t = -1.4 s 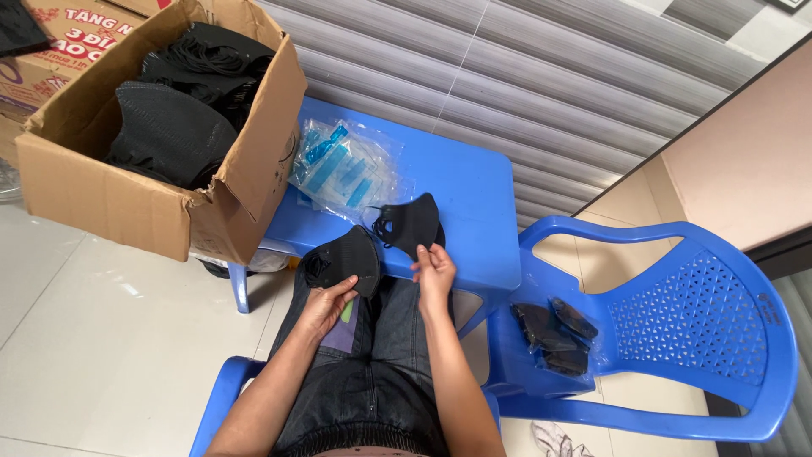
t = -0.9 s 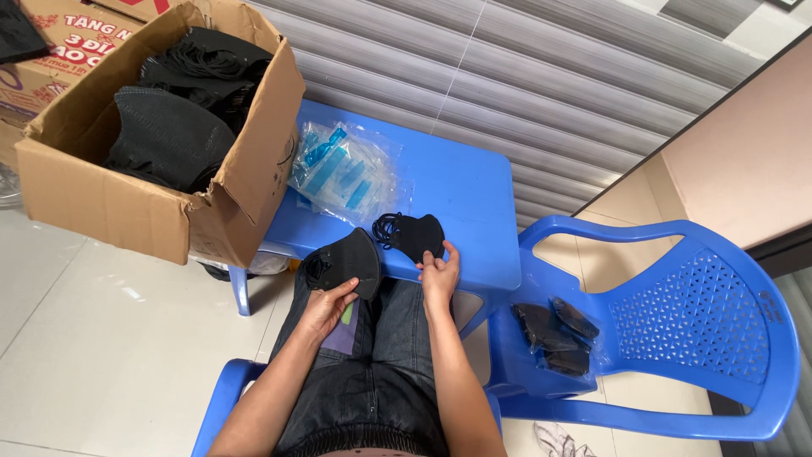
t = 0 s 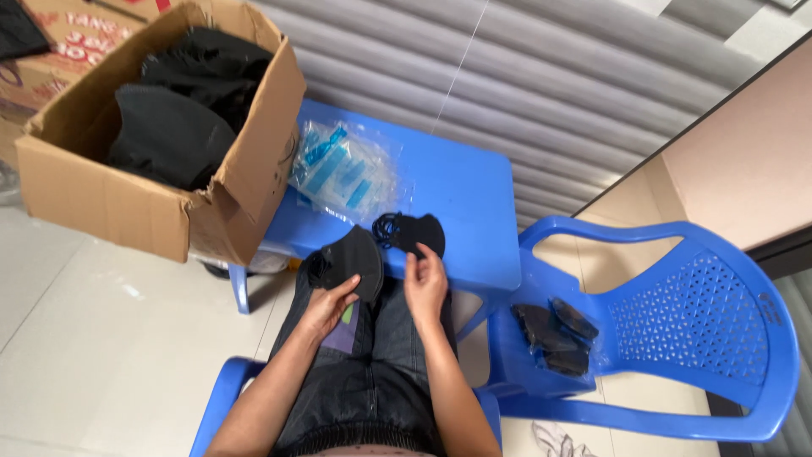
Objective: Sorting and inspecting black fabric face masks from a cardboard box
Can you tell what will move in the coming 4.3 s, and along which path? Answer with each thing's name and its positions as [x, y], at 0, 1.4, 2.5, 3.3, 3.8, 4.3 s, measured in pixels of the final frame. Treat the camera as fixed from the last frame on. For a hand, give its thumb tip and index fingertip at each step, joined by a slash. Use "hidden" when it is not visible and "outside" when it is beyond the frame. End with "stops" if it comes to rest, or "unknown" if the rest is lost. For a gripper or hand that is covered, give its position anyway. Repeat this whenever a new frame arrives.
black face mask: hidden hidden [383, 254] [416, 236] stops
left hand: [358, 278]/[352, 268] [380, 293]/[368, 267] [364, 281]/[354, 266] [361, 280]/[352, 268] stops
right hand: [410, 256]/[418, 245] [386, 269]/[382, 262] [400, 258]/[398, 253] [427, 253]/[444, 240] [425, 252]/[438, 239] [412, 255]/[420, 242]

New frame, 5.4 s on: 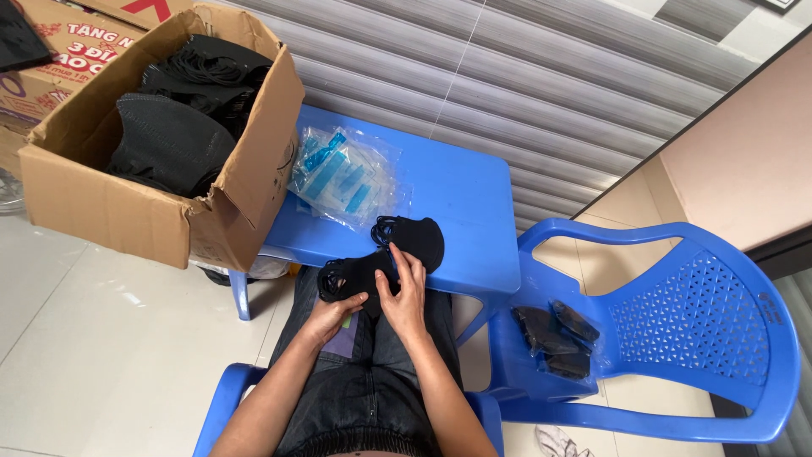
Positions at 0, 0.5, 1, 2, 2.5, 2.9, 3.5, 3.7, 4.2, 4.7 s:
black face mask: hidden hidden [356, 268] [415, 240] stops
left hand: [370, 296]/[358, 275] [369, 293]/[359, 274] [362, 288]/[351, 274] [360, 284]/[352, 274] [361, 285]/[350, 273] [363, 285]/[351, 270] [363, 280]/[349, 266] [368, 278]/[355, 262] [378, 286]/[364, 265] [378, 292]/[368, 269]
right hand: [378, 275]/[390, 244] [377, 274]/[376, 262] [373, 283]/[372, 274] [430, 255]/[442, 246] [428, 258]/[443, 240] [423, 262]/[428, 243] [418, 259]/[424, 242] [418, 257]/[424, 240] [381, 279]/[402, 247] [383, 268]/[391, 238]

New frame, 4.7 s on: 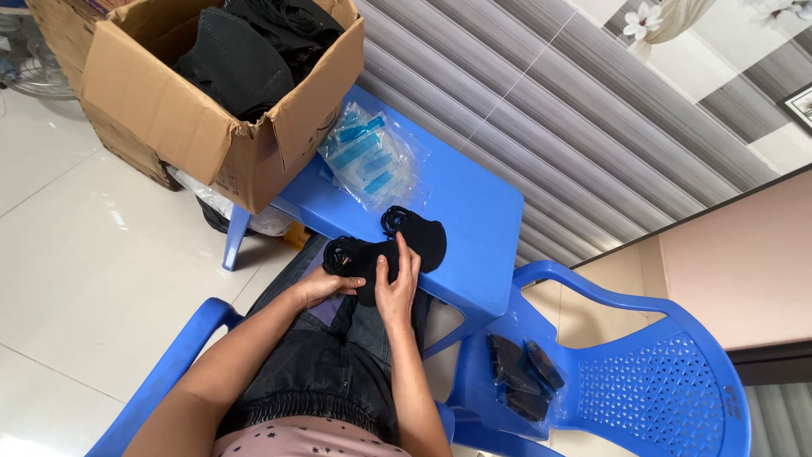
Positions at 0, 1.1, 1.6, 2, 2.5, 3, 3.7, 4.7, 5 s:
stack of black face masks: [363, 263] [348, 254] [347, 253] [347, 253] [350, 253] [350, 255] [356, 262] [347, 252] [346, 254]
black face mask: hidden [365, 265] [421, 241] stops
left hand: [367, 283]/[363, 258] [358, 274]/[350, 253] [355, 272]/[345, 250] [355, 272]/[345, 251] [356, 273]/[346, 251] [356, 271]/[346, 251] [364, 282]/[352, 256] [357, 276]/[348, 254] [356, 277]/[348, 256]
right hand: [382, 259]/[398, 233] [386, 265]/[382, 258] [431, 259]/[445, 256] [433, 261]/[447, 255] [429, 261]/[438, 252] [402, 268]/[416, 254] [383, 263]/[397, 241] [370, 275]/[370, 269] [382, 270]/[383, 263]

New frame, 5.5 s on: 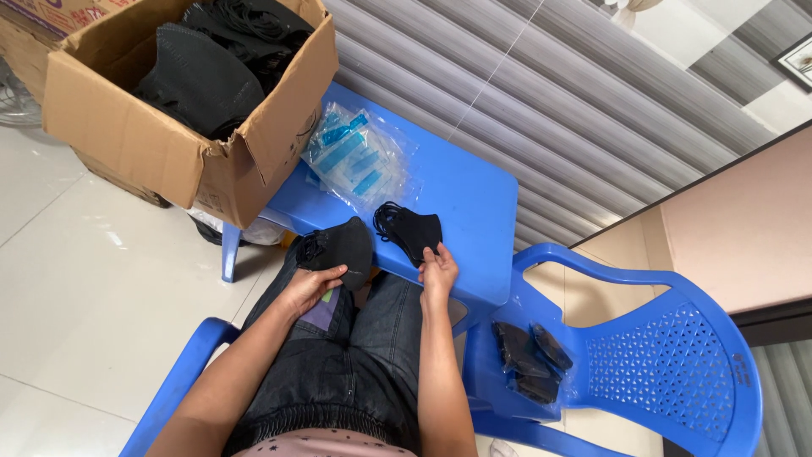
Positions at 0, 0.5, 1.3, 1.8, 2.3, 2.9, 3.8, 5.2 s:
black face mask: hidden hidden hidden hidden hidden hidden [360, 264] [413, 233]
left hand: [347, 270]/[337, 255] [346, 272]/[338, 255] [347, 265]/[336, 251] [349, 271]/[340, 253] [360, 281]/[351, 256] [357, 281]/[350, 260] [351, 272]/[345, 255] [348, 272]/[340, 255]
right hand: [427, 249]/[436, 245] [425, 249]/[443, 242] [420, 250]/[435, 238] [357, 274]/[378, 247] [374, 259]/[385, 236] [370, 264]/[370, 256] [386, 258]/[381, 251] [427, 250]/[437, 238]

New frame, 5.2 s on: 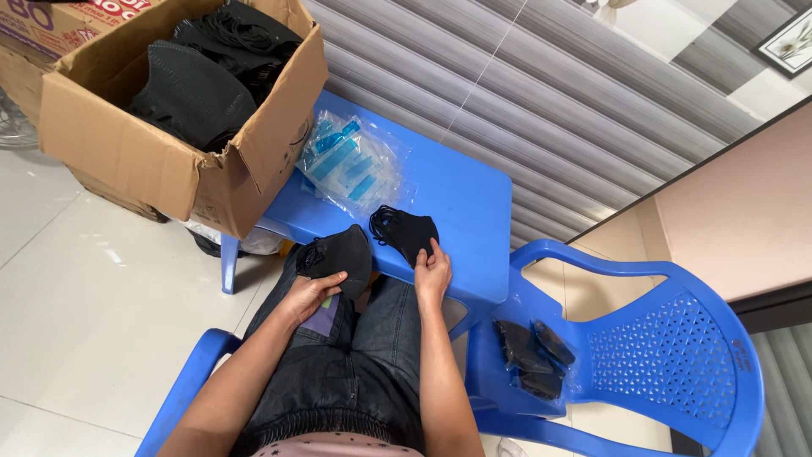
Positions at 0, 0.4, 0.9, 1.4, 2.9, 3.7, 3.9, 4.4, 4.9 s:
left hand: [346, 277]/[337, 260] [344, 275]/[335, 261] [349, 281]/[338, 263] [353, 284]/[345, 266] [344, 280]/[338, 273] [346, 276]/[338, 272] [349, 277]/[351, 274] [357, 282]/[349, 276] [359, 282]/[347, 268]
right hand: [423, 251]/[433, 238] [393, 265]/[397, 254] [356, 280]/[376, 254] [364, 261]/[374, 235] [417, 254]/[430, 250] [417, 254]/[430, 244] [408, 262]/[414, 251] [366, 281]/[385, 258] [370, 280]/[390, 258]

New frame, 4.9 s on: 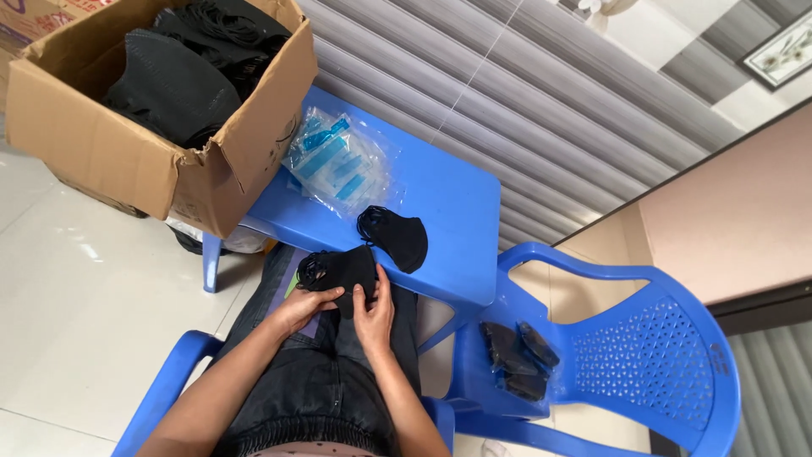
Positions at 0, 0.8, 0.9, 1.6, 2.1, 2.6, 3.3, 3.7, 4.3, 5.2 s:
stack of black face masks: [340, 274] [339, 286] [336, 286] [329, 275] [325, 272] [326, 273] [331, 270] [332, 274] [330, 276] [322, 273]
black face mask: hidden hidden hidden [364, 255] [395, 241] [397, 242] [396, 243] [396, 243] [396, 243] hidden
left hand: [347, 289]/[335, 272] [347, 299]/[338, 280] [345, 300]/[335, 281] [336, 287]/[328, 270] [328, 289]/[323, 273] [331, 288]/[326, 273] [333, 285]/[323, 268] [338, 290]/[331, 275] [336, 290]/[331, 276] [331, 289]/[321, 270]
right hand: [358, 287]/[379, 264] [367, 276]/[370, 270] [366, 277]/[368, 272] [384, 265]/[387, 258] [406, 257]/[422, 248] [406, 261]/[417, 250] [339, 293]/[367, 265] [343, 292]/[367, 267] [352, 292]/[369, 263] [405, 252]/[412, 250]

